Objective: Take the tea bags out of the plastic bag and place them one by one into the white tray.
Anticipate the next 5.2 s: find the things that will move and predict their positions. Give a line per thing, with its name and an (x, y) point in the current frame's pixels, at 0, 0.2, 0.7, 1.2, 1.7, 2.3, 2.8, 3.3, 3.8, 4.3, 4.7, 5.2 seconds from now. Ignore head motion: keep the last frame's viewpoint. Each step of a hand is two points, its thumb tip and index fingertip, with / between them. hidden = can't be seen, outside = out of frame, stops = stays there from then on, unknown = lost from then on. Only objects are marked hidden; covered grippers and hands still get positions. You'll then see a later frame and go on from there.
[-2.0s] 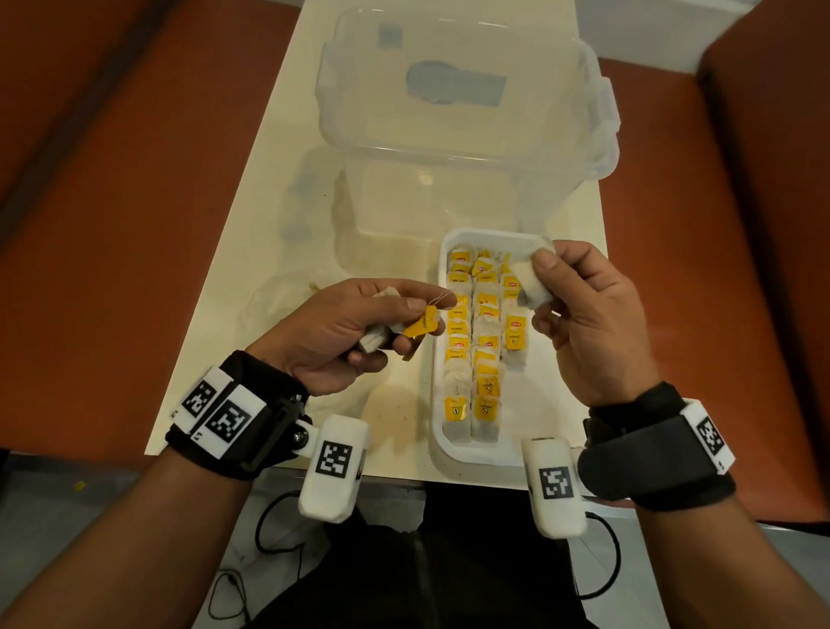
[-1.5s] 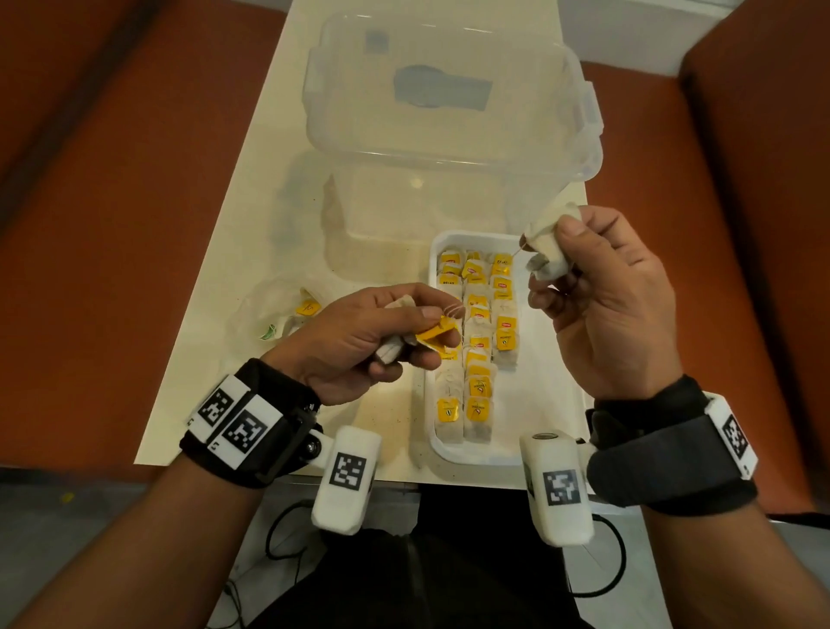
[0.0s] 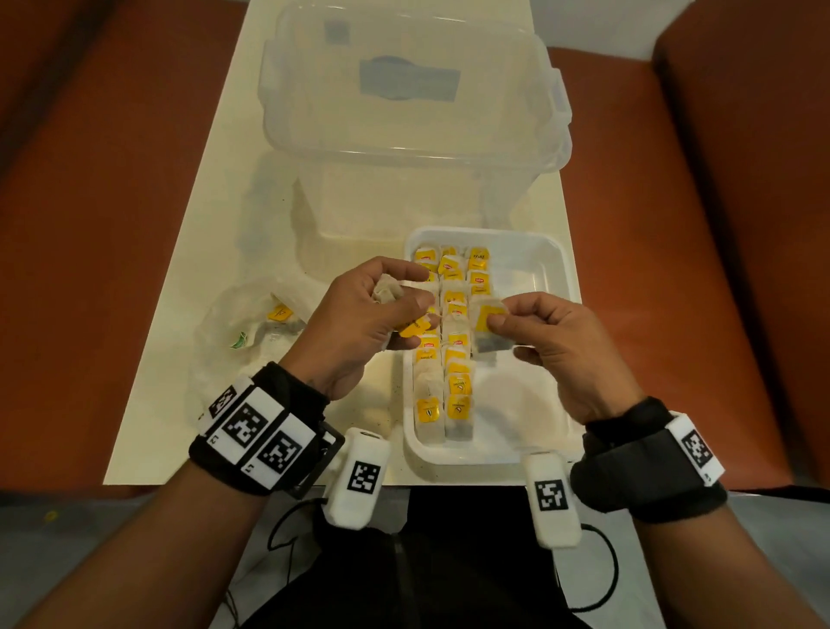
tea bag with yellow tag: (490, 326) (528, 328) (487, 358) stops
tea bag with yellow tag: (388, 292) (375, 314) (376, 328) (389, 334) (390, 326) (411, 325) (397, 331) (414, 325) (427, 327) (439, 326) (483, 333) (488, 377)
tea bag with yellow tag: hidden (374, 350) (378, 365) hidden hidden (409, 355) (387, 371) (377, 368) (398, 369) (403, 376) (381, 371) (390, 368)
left hand: (428, 295)/(425, 277) (407, 304)/(412, 303) (410, 317)/(412, 317) (417, 320)/(419, 305) (405, 342)/(422, 304) (429, 329)/(446, 300) (434, 335)/(434, 322) (415, 298)/(440, 325) (426, 296)/(447, 307) (438, 320)/(439, 315) (412, 333)/(410, 324) (399, 369)/(398, 334)
right hand: (496, 318)/(501, 313) (516, 329)/(522, 326) (485, 358)/(496, 354) (486, 355)/(503, 342) (488, 349)/(506, 344) (466, 311)/(476, 314) (542, 236)/(545, 234) (536, 256)/(525, 244) (451, 314)/(450, 296) (451, 318)/(450, 321) (485, 327)/(492, 331) (491, 368)/(494, 361)

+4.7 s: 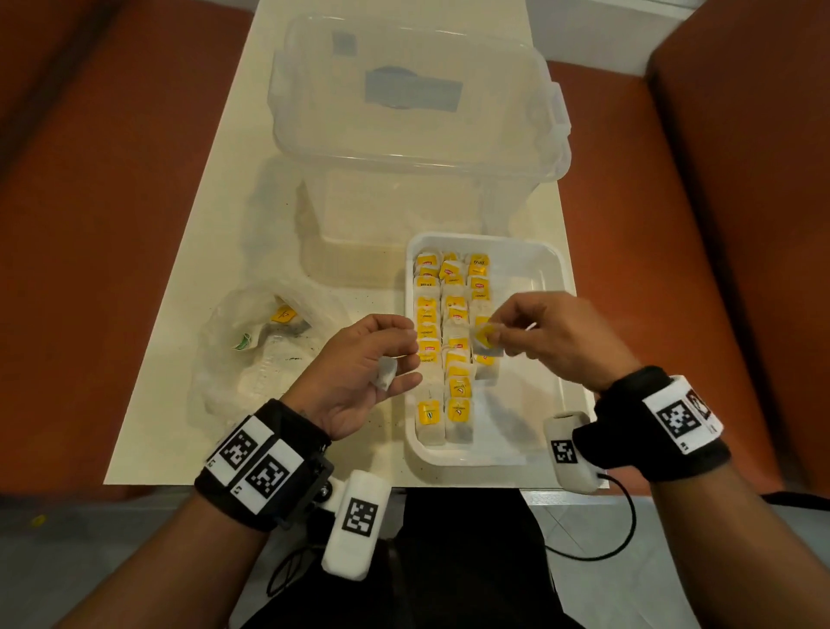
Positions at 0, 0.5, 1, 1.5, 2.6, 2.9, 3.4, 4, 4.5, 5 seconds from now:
tea bag with yellow tag: (485, 336) (488, 380) (487, 371) stops
tea bag with yellow tag: (385, 372) (394, 369) (413, 355) (412, 349) (443, 343) (465, 322) (489, 370) (486, 392) (485, 389) (483, 385)
left hand: (416, 335)/(413, 327) (402, 370)/(402, 336) (419, 357)/(424, 328) (414, 344)/(430, 318) (440, 339)/(439, 339) (449, 346)/(436, 312) (436, 351)/(429, 348) (414, 385)/(397, 368) (430, 372)/(406, 369) (261, 332)/(278, 317)
right hand: (486, 330)/(493, 335) (491, 371)/(493, 365) (493, 364)/(499, 358) (488, 346)/(507, 346) (451, 333)/(452, 332) (477, 318)/(478, 319) (497, 366)/(501, 361) (497, 384)/(494, 378) (494, 382)/(494, 375) (447, 348)/(453, 349)

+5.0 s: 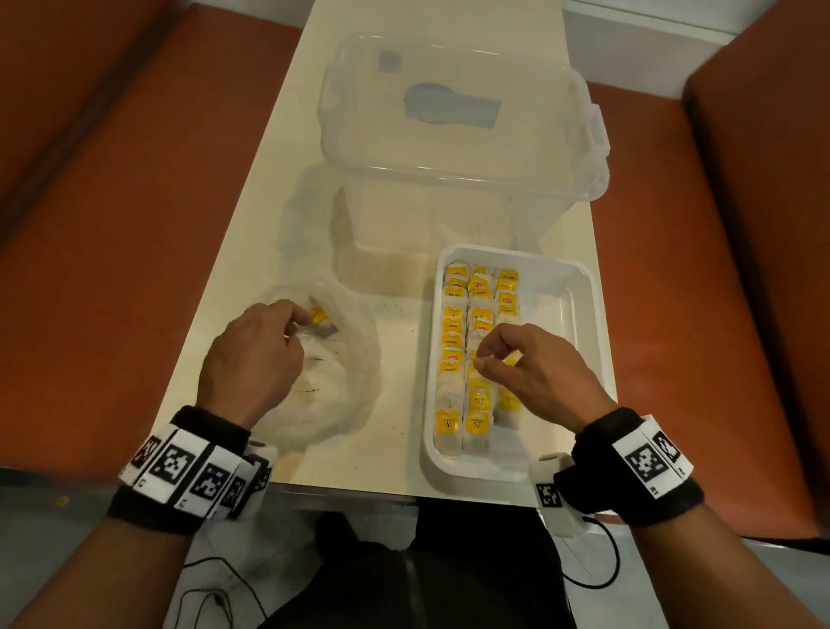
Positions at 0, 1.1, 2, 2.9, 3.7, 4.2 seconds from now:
left hand: (295, 333)/(311, 319) (357, 331)/(347, 312) (329, 317)/(336, 305) (286, 357)/(309, 343) (327, 336)/(345, 337) (350, 334)/(345, 329)
right hand: (474, 360)/(481, 361) (377, 354)/(378, 327) (400, 343)/(411, 334) (377, 377)/(390, 359) (380, 377)/(391, 364) (380, 369)/(392, 367)

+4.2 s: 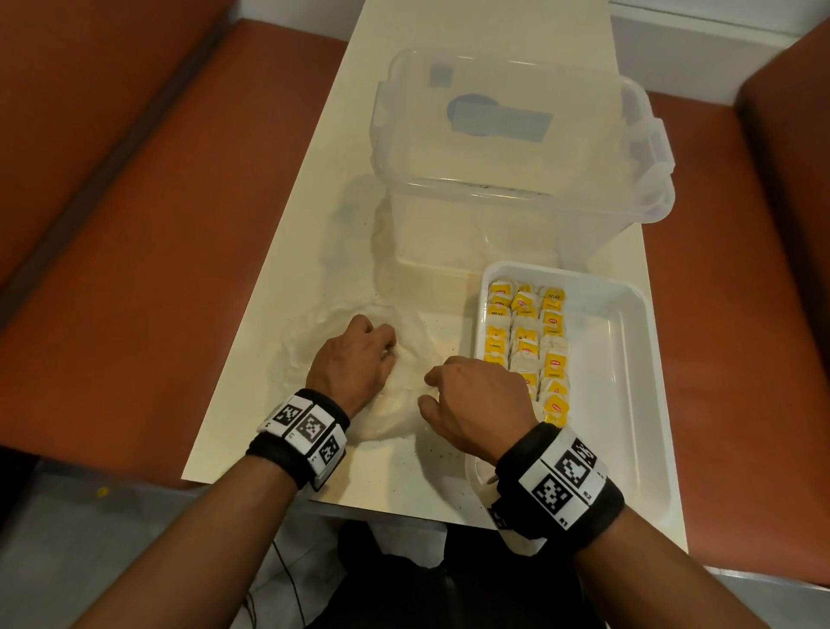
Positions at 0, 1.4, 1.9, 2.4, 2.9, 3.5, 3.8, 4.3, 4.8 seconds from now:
tea bag with yellow tag: hidden (397, 337) (446, 357) (543, 372) (560, 434) (552, 459) (551, 452) (552, 445) (560, 448)
tea bag with green tag: hidden (368, 361) (408, 410) (475, 423) (471, 426) (458, 435) (462, 440) (465, 440) (486, 420)
left hand: (392, 351)/(386, 345) (377, 339)/(388, 325) (442, 367)/(447, 359) (498, 386)/(507, 384) (486, 410)/(497, 390) (473, 420)/(483, 399) (476, 422)/(486, 403) (479, 424)/(490, 404) (494, 398)/(494, 385)
right hand: (424, 391)/(435, 388) (413, 334)/(416, 333) (468, 344)/(465, 353) (559, 360)/(561, 364) (570, 430)/(567, 426) (564, 454)/(562, 449) (562, 447)/(563, 440) (560, 441)/(567, 425) (544, 432)/(563, 434)

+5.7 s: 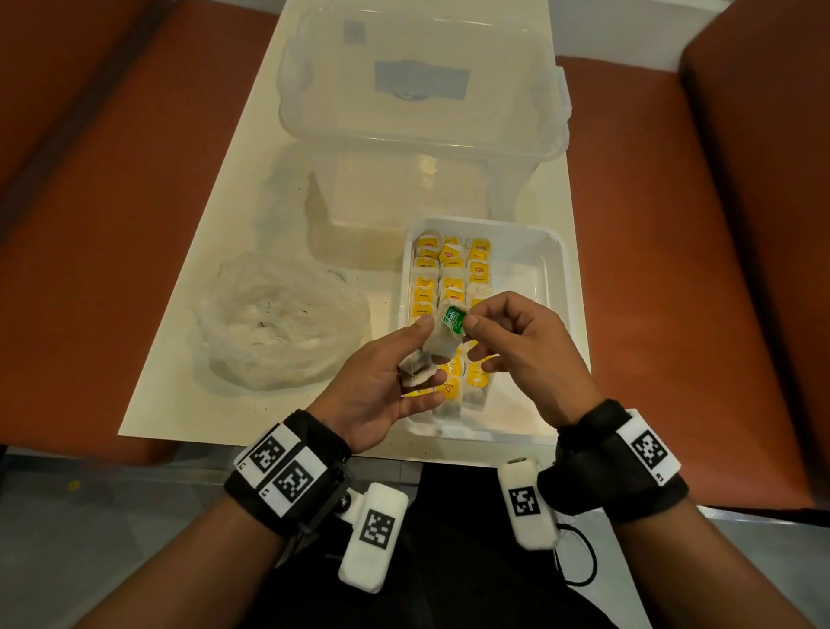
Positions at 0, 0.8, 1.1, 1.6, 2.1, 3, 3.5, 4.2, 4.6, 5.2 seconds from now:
tea bag with green tag: (445, 331) (469, 349) (472, 343) (498, 357) (480, 398) (480, 388) (476, 380) stops
tea bag with yellow tag: (416, 371) hidden hidden (406, 348) (401, 337) (413, 352) (431, 364) (452, 357) (449, 361) (477, 412)
left hand: (433, 319)/(452, 337) (473, 346)/(464, 361) (473, 346)/(459, 360) (415, 350)/(425, 320) (405, 323)/(418, 319) (414, 340)/(419, 332) (430, 344)/(430, 333) (452, 350)/(459, 332) (455, 353)/(460, 339) (414, 379)/(392, 364)
right hand: (470, 318)/(468, 323) (482, 329)/(478, 335) (480, 335)/(475, 336) (503, 344)/(502, 345) (480, 388)/(483, 386) (490, 382)/(495, 374) (475, 345)/(478, 336) (449, 371)/(441, 341) (447, 364)/(457, 353) (475, 413)/(476, 404)

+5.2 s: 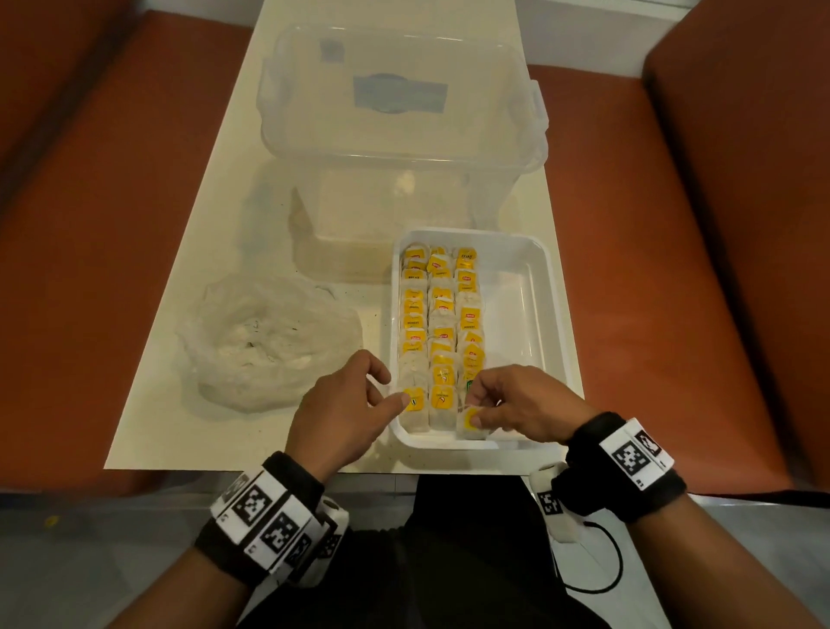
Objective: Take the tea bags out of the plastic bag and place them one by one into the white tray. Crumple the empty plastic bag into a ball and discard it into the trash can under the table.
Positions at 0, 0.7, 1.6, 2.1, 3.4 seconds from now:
tea bag with yellow tag: (473, 421) (472, 411) (467, 407) stops
left hand: (409, 393)/(386, 379) (400, 398)/(381, 376) (403, 399)/(380, 373) (401, 390)/(374, 375) (252, 304)/(255, 296)
right hand: (471, 422)/(472, 413) (473, 415)/(495, 385) (468, 414)/(491, 384) (467, 401)/(497, 381) (247, 385)/(249, 358)

